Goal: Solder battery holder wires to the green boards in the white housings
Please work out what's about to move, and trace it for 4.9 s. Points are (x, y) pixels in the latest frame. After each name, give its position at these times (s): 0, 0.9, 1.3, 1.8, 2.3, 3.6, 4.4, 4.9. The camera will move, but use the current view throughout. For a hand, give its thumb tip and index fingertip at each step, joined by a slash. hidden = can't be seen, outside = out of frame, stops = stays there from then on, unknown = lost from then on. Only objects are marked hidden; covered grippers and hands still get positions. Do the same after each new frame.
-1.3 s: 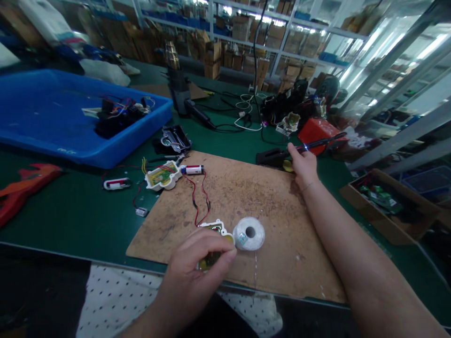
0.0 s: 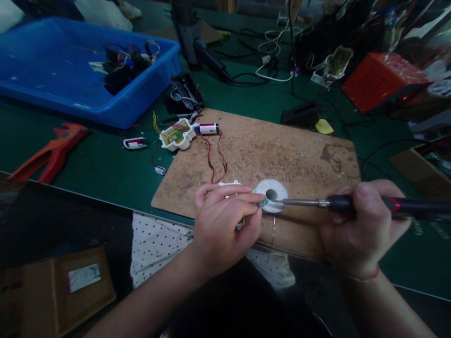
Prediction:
black and red soldering iron: (349, 204) (328, 201) (327, 202) (327, 202) (327, 203) (324, 202) (325, 204) (327, 207)
white housing with green board: (231, 194) (229, 186) stops
right hand: (356, 185)/(352, 202) (334, 183)/(333, 201) (333, 184)/(332, 202) (333, 183)/(333, 202) (332, 185)/(332, 200) (331, 187)/(334, 202) (332, 189)/(335, 202) (334, 191)/(336, 205)

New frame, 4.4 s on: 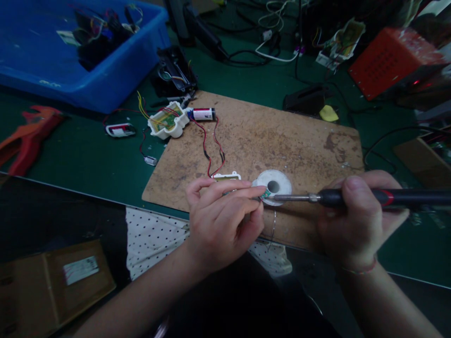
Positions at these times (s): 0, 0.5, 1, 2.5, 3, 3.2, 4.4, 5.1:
black and red soldering iron: (342, 198) (343, 200) (347, 200) (343, 201) (343, 201) (342, 199) (385, 177) (309, 175)
right hand: (345, 180)/(346, 194) (346, 183)/(346, 198) (353, 183)/(351, 199) (348, 182)/(347, 198) (348, 183)/(347, 199) (348, 181)/(346, 197) (439, 180)/(381, 166) (266, 196)/(294, 147)

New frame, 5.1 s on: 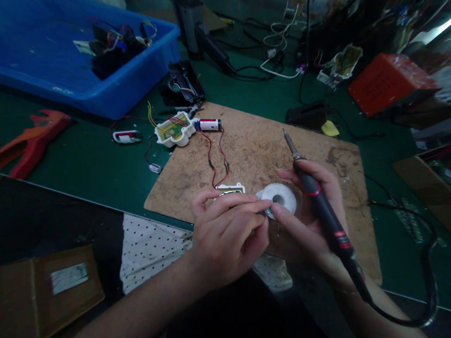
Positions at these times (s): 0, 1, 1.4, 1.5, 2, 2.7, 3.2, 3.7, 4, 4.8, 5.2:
white housing with green board: (231, 191) (232, 212) (232, 210) (234, 210) (237, 209) (238, 209) (238, 209) (235, 211) (234, 211) (233, 196) (233, 204)
left hand: (263, 215)/(263, 226) (209, 206)/(215, 199) (225, 221)/(229, 222) (230, 222)/(236, 222) (235, 215)/(240, 217) (236, 215)/(239, 216) (235, 216)/(240, 215) (231, 215)/(234, 215) (243, 216)/(247, 215) (254, 214)/(256, 210) (256, 212)/(258, 215)

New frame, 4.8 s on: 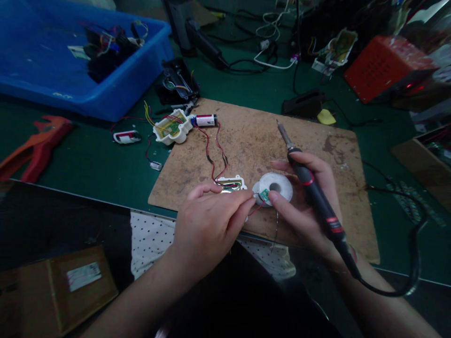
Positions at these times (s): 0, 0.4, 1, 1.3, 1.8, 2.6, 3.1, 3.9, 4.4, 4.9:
black and red soldering iron: (307, 181) (308, 182) (330, 176) (382, 173) (349, 189) (336, 189) stops
white housing with green board: (232, 188) (232, 195) (239, 213) (241, 213) (242, 214) stops
left hand: (252, 202)/(254, 198) (254, 199)/(255, 202) (256, 202)/(258, 210) stops
right hand: (269, 200)/(294, 157) (268, 201)/(293, 157) (289, 184)/(319, 149) (446, 173)/(373, 153) (356, 168)/(339, 187) (335, 173)/(330, 186) (334, 174)/(329, 186) (332, 174)/(328, 186) (340, 174)/(334, 187) (335, 176)/(331, 189)

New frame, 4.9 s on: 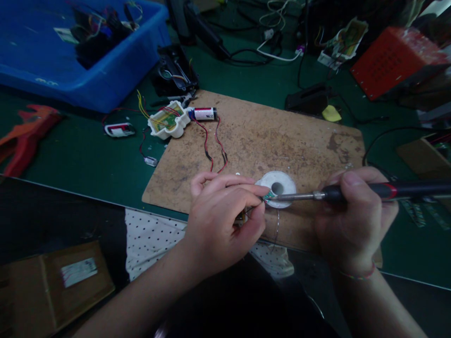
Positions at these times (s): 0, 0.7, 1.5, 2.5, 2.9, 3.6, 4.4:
black and red soldering iron: (344, 193) (343, 194) (343, 195) (344, 196) (360, 198) (389, 193) (389, 195)
white housing with green board: (242, 217) (242, 217) (242, 218) (242, 218) (241, 217) (230, 201) (230, 201)
thin silver solder wire: (278, 224) (278, 224) (278, 224) (278, 224) (278, 224) (278, 224) (256, 249)
right hand: (345, 177)/(339, 190) (343, 177)/(337, 191) (341, 177)/(336, 190) (344, 180)/(338, 192) (367, 182)/(359, 193) (407, 179)/(390, 194) (411, 184)/(392, 194)

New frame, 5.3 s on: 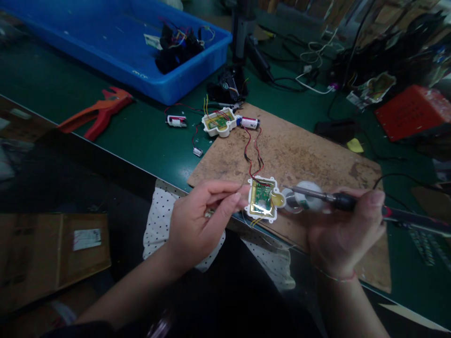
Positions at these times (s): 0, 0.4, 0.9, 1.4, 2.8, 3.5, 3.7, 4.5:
black and red soldering iron: (354, 204) (345, 202) (340, 203) (338, 204) (337, 204) (355, 217) (350, 231) (320, 243)
thin silver solder wire: (247, 191) (259, 195) (264, 196) (264, 197) (264, 198) (247, 208) (240, 229) (248, 232)
left hand: (238, 198)/(238, 189) (242, 200)/(241, 202) (248, 202)/(246, 205) (249, 201)/(246, 206) (250, 201)/(248, 207) (232, 217)/(227, 228) (228, 239)/(226, 251) (239, 243)/(233, 261)
right hand: (384, 196)/(341, 199) (363, 194)/(337, 200) (356, 194)/(333, 201) (354, 194)/(331, 203) (354, 195)/(333, 204) (378, 213)/(352, 220) (373, 229)/(344, 230) (327, 242)/(316, 235)

